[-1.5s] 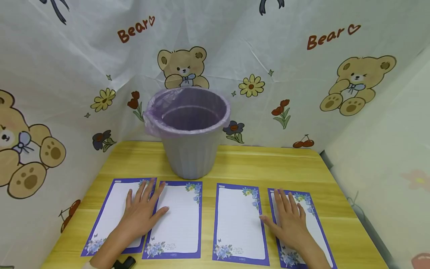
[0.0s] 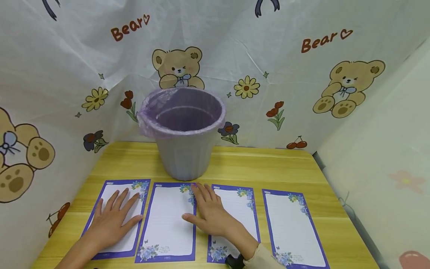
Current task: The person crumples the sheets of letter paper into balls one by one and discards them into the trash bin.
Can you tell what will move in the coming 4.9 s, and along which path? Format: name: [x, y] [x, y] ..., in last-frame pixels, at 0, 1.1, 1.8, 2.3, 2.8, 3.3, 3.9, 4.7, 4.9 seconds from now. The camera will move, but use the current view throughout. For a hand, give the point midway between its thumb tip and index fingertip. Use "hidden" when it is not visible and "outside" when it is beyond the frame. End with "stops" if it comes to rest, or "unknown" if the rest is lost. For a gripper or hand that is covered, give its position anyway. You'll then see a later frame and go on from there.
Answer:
purple-bordered floral letter paper: [114, 217] [114, 217] [114, 224] [115, 226] [113, 232] [112, 230] [114, 228] [139, 220] [144, 217]
left hand: [142, 208] [114, 216] [114, 220] [115, 223] [119, 223] [117, 220] [118, 218] [140, 210] [144, 207]
right hand: [190, 200] [155, 212] [139, 224] [139, 227] [137, 227] [142, 212] [141, 208] [165, 197] [173, 193]

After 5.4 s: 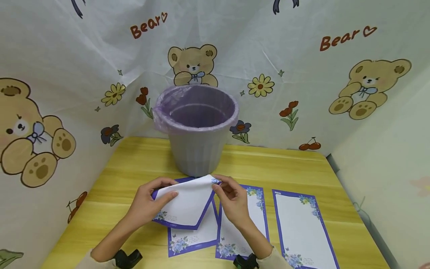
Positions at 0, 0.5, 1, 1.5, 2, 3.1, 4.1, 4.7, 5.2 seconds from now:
purple-bordered floral letter paper: [187, 200] [209, 195] [218, 195] [221, 198] [222, 203] [220, 197] [220, 199] [217, 201] [216, 199]
left hand: [179, 190] [198, 184] [205, 182] [208, 184] [218, 189] [216, 187] [222, 198] [215, 200] [213, 194]
right hand: [216, 184] [242, 180] [249, 184] [251, 186] [233, 188] [222, 195] [233, 195] [226, 198] [226, 195]

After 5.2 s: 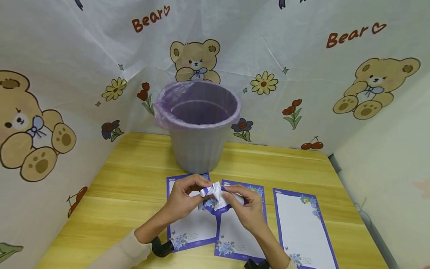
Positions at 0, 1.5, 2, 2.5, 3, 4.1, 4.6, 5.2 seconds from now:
right hand: [227, 194] [238, 189] [232, 194] [226, 197] [231, 197] [224, 202] [228, 201] [230, 202]

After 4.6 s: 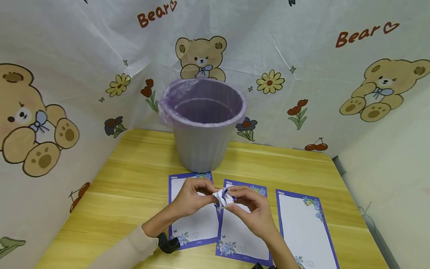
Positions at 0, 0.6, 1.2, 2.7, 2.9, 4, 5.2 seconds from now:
purple-bordered floral letter paper: [224, 198] [225, 198] [224, 199] [228, 203] [228, 204] [229, 206] [229, 200]
left hand: [223, 198] [221, 195] [222, 196] [224, 206] [224, 208] [226, 210] [225, 202]

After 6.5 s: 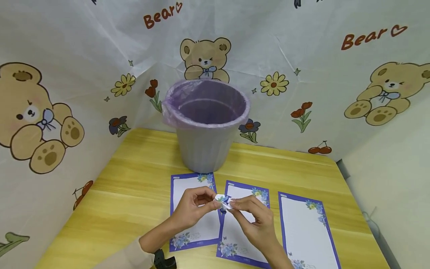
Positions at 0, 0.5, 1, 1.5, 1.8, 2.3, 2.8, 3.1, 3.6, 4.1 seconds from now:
purple-bordered floral letter paper: [224, 203] [220, 197] [217, 200] [218, 200] [216, 201] [215, 202] [215, 203] stops
left hand: [222, 204] [215, 201] [212, 204] [212, 203] [210, 204] [210, 205] [209, 206] stops
right hand: [233, 211] [236, 198] [244, 180] [249, 162] [250, 153] [252, 141] [255, 124] [253, 119] [249, 111] [247, 110]

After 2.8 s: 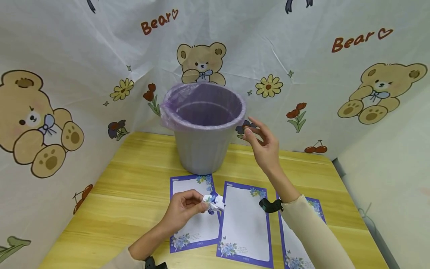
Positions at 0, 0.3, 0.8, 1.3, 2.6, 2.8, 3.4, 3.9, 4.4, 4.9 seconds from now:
purple-bordered floral letter paper: [214, 203] [214, 204] [212, 204] [212, 206] [196, 187] [197, 177] [198, 155] [195, 132] [191, 112] [194, 100]
left hand: [208, 206] [208, 207] [207, 208] [207, 209] [190, 193] [191, 183] [191, 162] [188, 139] [184, 118] [187, 106]
right hand: [251, 125] [249, 120] [245, 113] stops

